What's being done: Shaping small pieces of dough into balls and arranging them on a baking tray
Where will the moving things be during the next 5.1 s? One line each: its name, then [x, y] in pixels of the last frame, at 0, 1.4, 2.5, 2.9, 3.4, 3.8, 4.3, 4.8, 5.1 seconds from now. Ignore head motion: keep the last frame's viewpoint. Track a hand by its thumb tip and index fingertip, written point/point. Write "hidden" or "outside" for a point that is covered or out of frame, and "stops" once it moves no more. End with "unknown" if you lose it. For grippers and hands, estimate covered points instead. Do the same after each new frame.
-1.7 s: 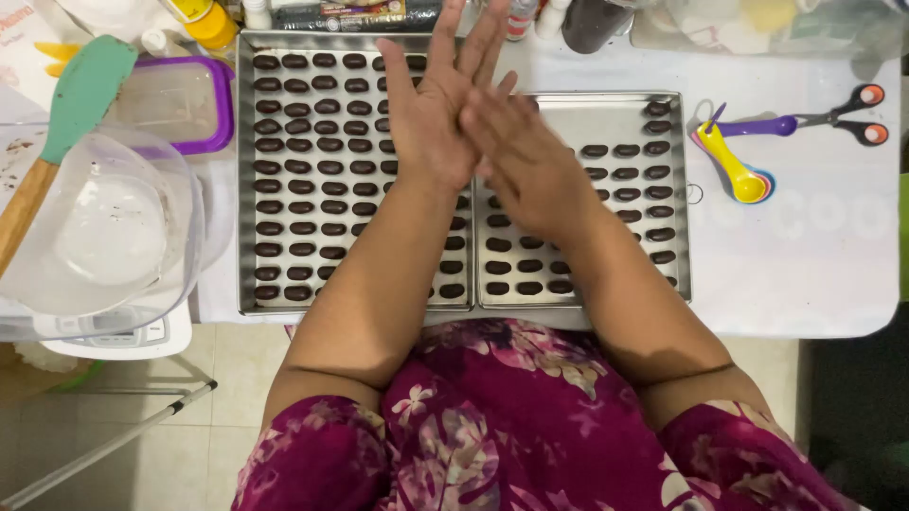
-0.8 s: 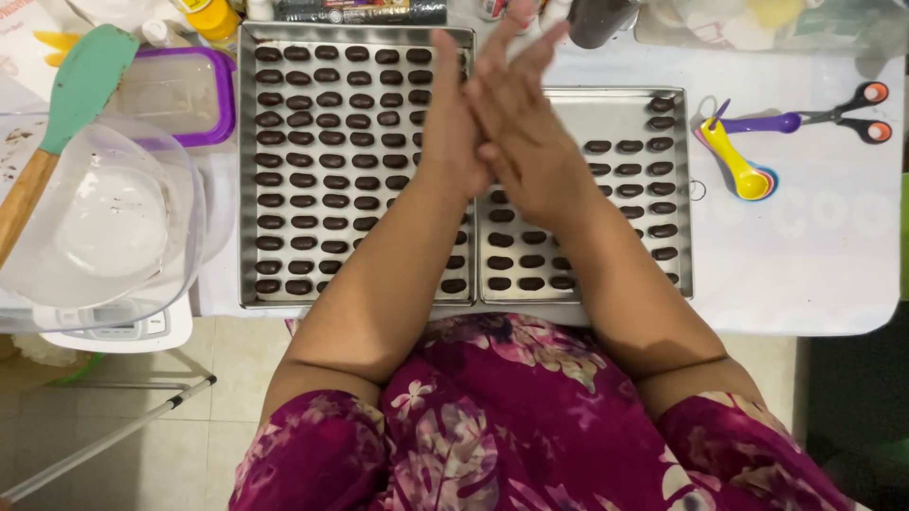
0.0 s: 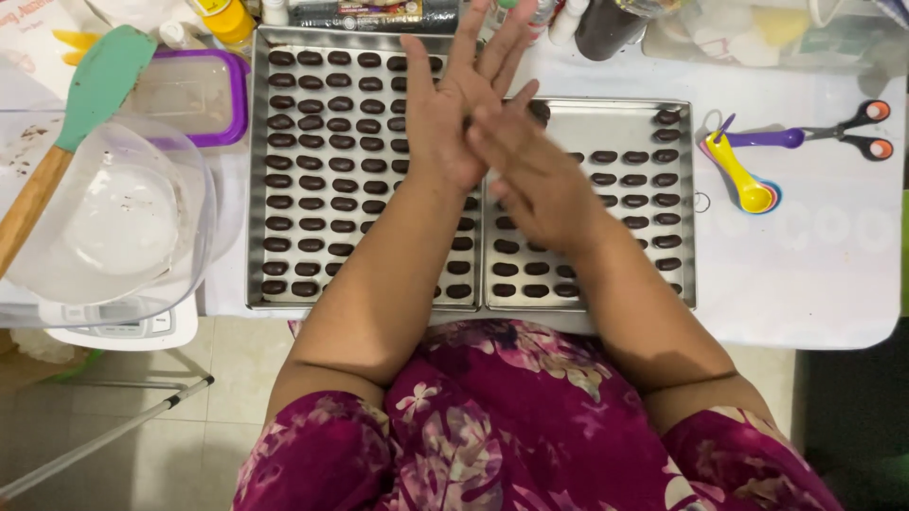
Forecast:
dark chocolate dough piece: hidden [486, 104] [483, 115] [504, 103] [505, 153] stops
dark chocolate dough piece: hidden hidden hidden hidden hidden hidden [537, 114] [560, 111] [592, 88]
left hand: [401, 35]/outside [436, 38]/[521, 2] [422, 43]/outside [393, 59]/[456, 9] [368, 59]/[414, 19] [377, 63]/[420, 25] [380, 58]/[423, 19] [388, 57]/[429, 18] [414, 50]/[458, 15]
right hand: [493, 187]/[474, 135] [500, 149]/[498, 93] [518, 124]/[521, 64] [502, 122]/[495, 89] [507, 162]/[501, 148] [532, 134]/[511, 133] [582, 83]/[570, 77] [557, 122]/[554, 110] [591, 91]/[589, 70]

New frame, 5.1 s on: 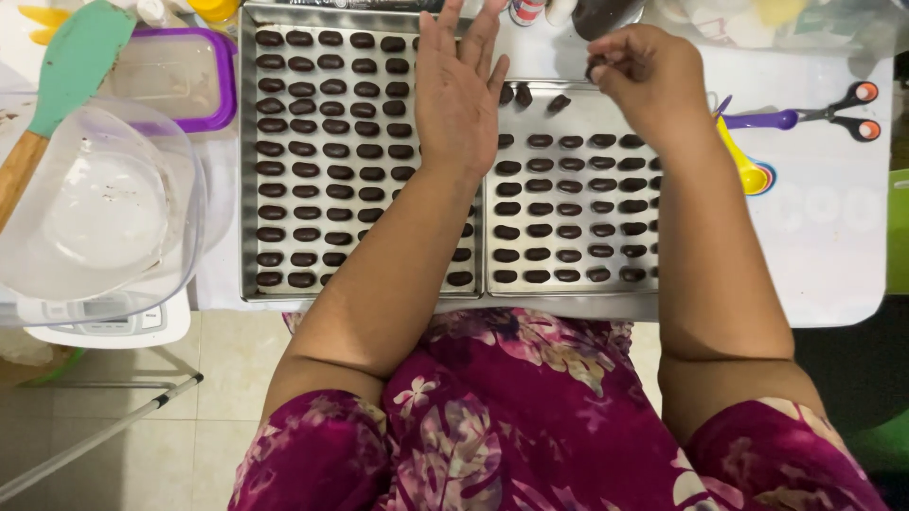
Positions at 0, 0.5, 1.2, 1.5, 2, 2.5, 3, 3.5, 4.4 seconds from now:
dark chocolate dough piece: [595, 68] hidden hidden hidden hidden hidden hidden hidden [487, 89]
left hand: [417, 26]/outside [426, 23]/outside [442, 16]/outside [421, 24]/outside [427, 20]/outside [421, 25]/outside [438, 25]/outside [430, 14]/outside [440, 18]/outside
right hand: [594, 72]/[592, 50] [465, 172]/[455, 112] [486, 157]/[466, 99] [480, 176]/[463, 122] [495, 121]/[499, 68] [486, 176]/[463, 121] [500, 124]/[498, 67] [478, 204]/[454, 147] [501, 132]/[499, 74]

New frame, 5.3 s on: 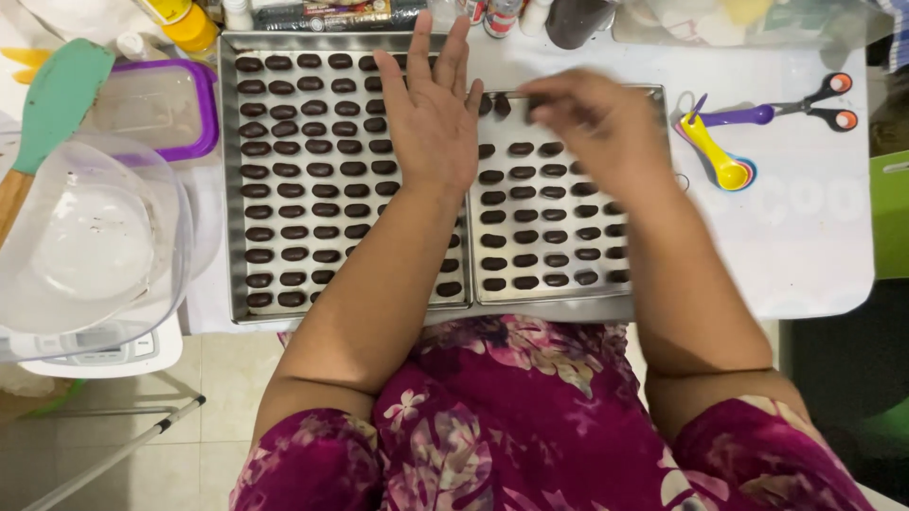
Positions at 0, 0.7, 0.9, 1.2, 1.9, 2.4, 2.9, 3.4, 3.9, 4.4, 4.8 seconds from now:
dark chocolate dough piece: [537, 104] [609, 101] [604, 103] stops
left hand: [373, 61]/[426, 10] [380, 52]/[429, 11] [382, 51]/[429, 11] [384, 52]/[430, 13] [414, 43]/[477, 12] [352, 42]/outside [411, 36]/[496, 1] [362, 42]/outside [418, 43]/[505, 13] [372, 43]/outside [384, 43]/outside
right hand: [535, 113]/[523, 89] [615, 103]/[604, 97] [611, 107]/[601, 97] [598, 93]/[586, 86] [488, 131]/[460, 99] [466, 168]/[447, 111] [464, 148]/[453, 81] [473, 160]/[458, 111] [458, 153]/[447, 91] [476, 160]/[460, 110] [469, 188]/[441, 138]

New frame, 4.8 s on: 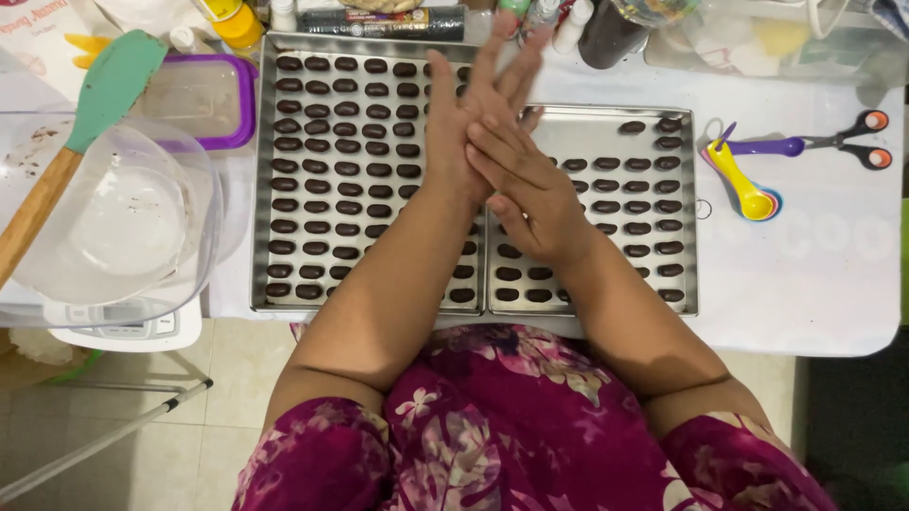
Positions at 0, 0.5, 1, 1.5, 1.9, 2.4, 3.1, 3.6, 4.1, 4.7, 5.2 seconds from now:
dark chocolate dough piece: hidden hidden hidden hidden [478, 115] [495, 122] [651, 129] [608, 128] [596, 131] stops
left hand: [423, 56]/[508, 15] [445, 53]/[527, 25] [436, 47]/[529, 12] [437, 49]/[523, 15] [437, 49]/[520, 17] [438, 61]/[515, 21] [426, 63]/[475, 27] stops
right hand: [493, 199]/[470, 150] [503, 149]/[507, 93] [496, 183]/[484, 135] [496, 171]/[493, 114] [485, 180]/[483, 127] [497, 144]/[496, 91] [646, 144]/[644, 125] [608, 136]/[599, 125] [597, 141]/[589, 126] [645, 130]/[628, 121] [642, 142]/[631, 131]

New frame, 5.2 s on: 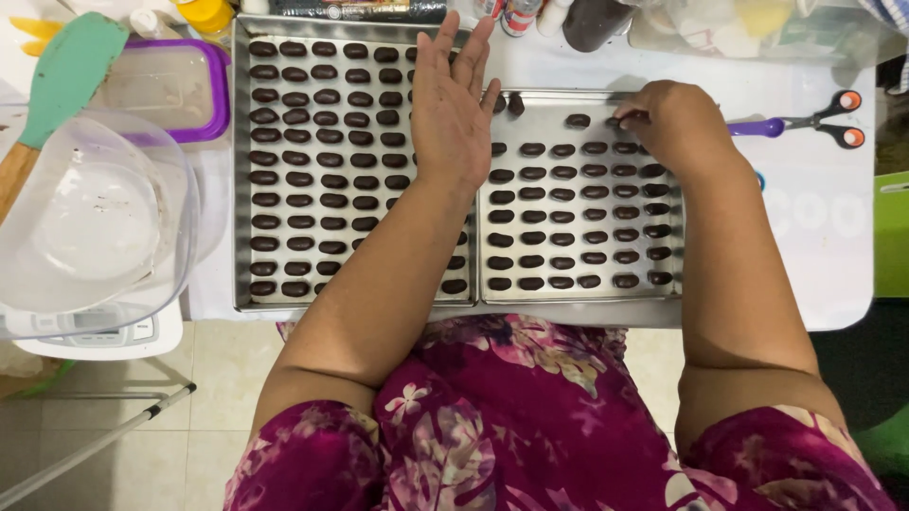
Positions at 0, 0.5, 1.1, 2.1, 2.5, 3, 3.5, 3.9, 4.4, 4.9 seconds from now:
left hand: [417, 43]/[457, 11] [415, 42]/[454, 11] [414, 43]/[452, 13] [399, 32]/outside [417, 41]/[495, 1] [426, 39]/[501, 3] [437, 38]/[509, 6] [443, 37]/[513, 9] [439, 38]/[511, 9] [412, 37]/[499, 1]
right hand: [628, 126]/[616, 116] [588, 131]/[571, 108] [512, 117]/[518, 91] [469, 183]/[446, 127] [468, 167]/[453, 117] [487, 141]/[473, 91] [493, 140]/[480, 92] [494, 142]/[480, 90] [493, 142]/[480, 93] [489, 145]/[482, 82]

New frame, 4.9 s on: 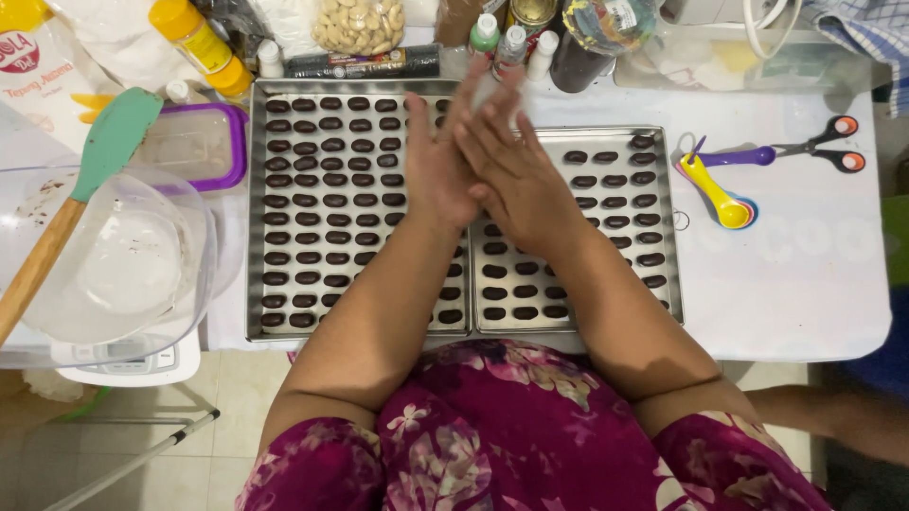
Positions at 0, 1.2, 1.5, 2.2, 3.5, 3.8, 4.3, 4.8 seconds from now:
left hand: [402, 94]/[480, 58] [386, 97]/[455, 49] [385, 97]/[453, 49] [389, 98]/[456, 54] [410, 94]/[477, 58] [417, 95]/[494, 64] [392, 99]/[459, 51] [421, 97]/[491, 64]
right hand: [473, 186]/[462, 132] [470, 209]/[450, 170] [478, 192]/[470, 143] [475, 194]/[465, 143] [478, 177]/[475, 121] [471, 186]/[468, 129] [474, 206]/[453, 159] [464, 204]/[453, 147]

